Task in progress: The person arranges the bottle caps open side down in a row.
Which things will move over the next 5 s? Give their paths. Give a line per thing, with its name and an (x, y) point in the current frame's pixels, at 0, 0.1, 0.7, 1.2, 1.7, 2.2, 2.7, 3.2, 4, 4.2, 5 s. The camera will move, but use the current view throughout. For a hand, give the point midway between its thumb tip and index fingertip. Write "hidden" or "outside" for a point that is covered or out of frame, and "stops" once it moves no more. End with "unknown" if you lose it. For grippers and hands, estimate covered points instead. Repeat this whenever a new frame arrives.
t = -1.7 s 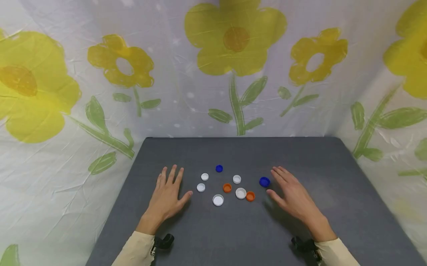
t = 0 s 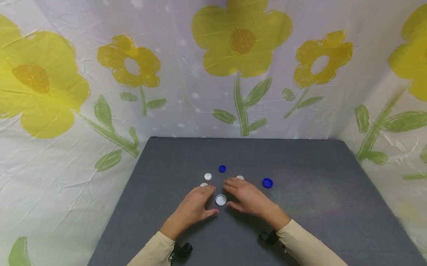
large translucent white bottle cap: (221, 199) (221, 199) (221, 199) (221, 200) (221, 198) (222, 201) (221, 200) (220, 199) (207, 207) (204, 213) (199, 230)
left hand: (213, 199) (214, 200) (214, 202) (214, 203) (214, 200) (214, 200) (214, 200) (214, 200) (201, 207) (197, 213) (189, 232)
right hand: (222, 195) (221, 196) (220, 199) (220, 200) (220, 198) (220, 200) (220, 199) (219, 199) (205, 207) (202, 212) (198, 231)

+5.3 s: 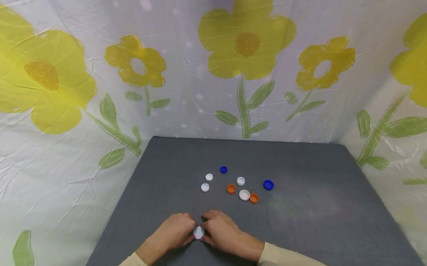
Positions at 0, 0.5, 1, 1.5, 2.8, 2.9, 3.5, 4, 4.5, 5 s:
white bottle cap with green logo: (205, 187) (205, 187) (205, 187) (205, 187) (205, 188) (206, 187) (212, 189) (222, 198) (227, 202) (224, 202)
left hand: (189, 233) (188, 225) (193, 199) (197, 187) (198, 190) (198, 190) (206, 189) (215, 197) (221, 202) (219, 205)
right hand: (198, 233) (201, 216) (207, 189) (205, 184) (207, 189) (207, 189) (211, 189) (219, 199) (223, 203) (225, 200)

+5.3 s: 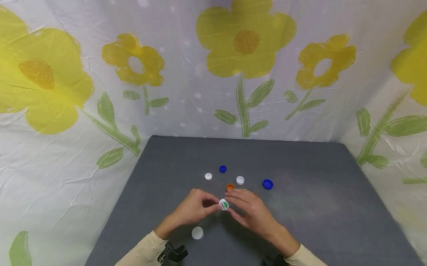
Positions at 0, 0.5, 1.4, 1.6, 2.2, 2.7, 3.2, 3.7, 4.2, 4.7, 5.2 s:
white bottle cap with green logo: (223, 205) (223, 207) (214, 230) (214, 232) stops
left hand: (218, 207) (217, 208) (205, 230) (205, 233) (206, 234) (205, 218) (215, 198) (219, 190) (222, 190) stops
right hand: (222, 204) (220, 209) (212, 230) (212, 232) (211, 235) (221, 211) (231, 188) (230, 184) (229, 187) stops

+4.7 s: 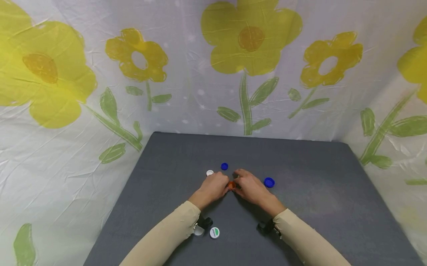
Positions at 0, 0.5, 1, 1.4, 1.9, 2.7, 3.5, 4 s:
orange bottle cap: (232, 185) (234, 186) (235, 190) (235, 198) (235, 201) (232, 198) (236, 205) (234, 220)
left hand: (223, 187) (225, 187) (227, 193) (226, 201) (228, 201) (226, 200) (228, 203) (227, 220)
right hand: (230, 186) (231, 186) (234, 191) (233, 199) (232, 201) (233, 198) (233, 205) (231, 220)

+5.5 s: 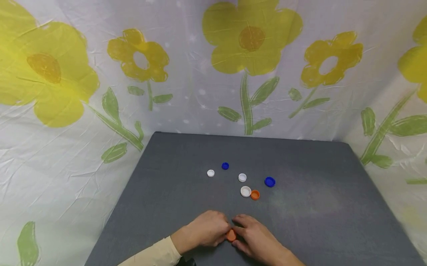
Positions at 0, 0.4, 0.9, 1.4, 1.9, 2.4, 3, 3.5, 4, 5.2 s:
left hand: (221, 234) (220, 225) (223, 205) (227, 193) (234, 190) (236, 193) (236, 192) (235, 192) (234, 193) (233, 197)
right hand: (228, 234) (231, 226) (238, 203) (247, 190) (247, 190) (245, 192) (246, 195) (244, 193) (243, 194) (240, 198)

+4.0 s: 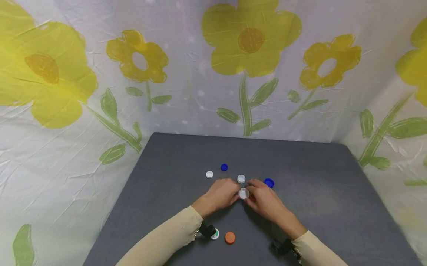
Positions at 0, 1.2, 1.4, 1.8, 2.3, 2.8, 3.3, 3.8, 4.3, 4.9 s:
large white bottle cap: (244, 194) (242, 199) (242, 199) (242, 200) (239, 197) (240, 200) (244, 201) (250, 215) (250, 230) (249, 238)
left hand: (233, 195) (233, 198) (234, 198) (233, 198) (230, 196) (232, 200) (237, 200) (243, 214) (242, 228) (238, 237)
right hand: (242, 195) (239, 200) (239, 199) (238, 200) (242, 197) (238, 201) (242, 202) (247, 215) (248, 230) (246, 238)

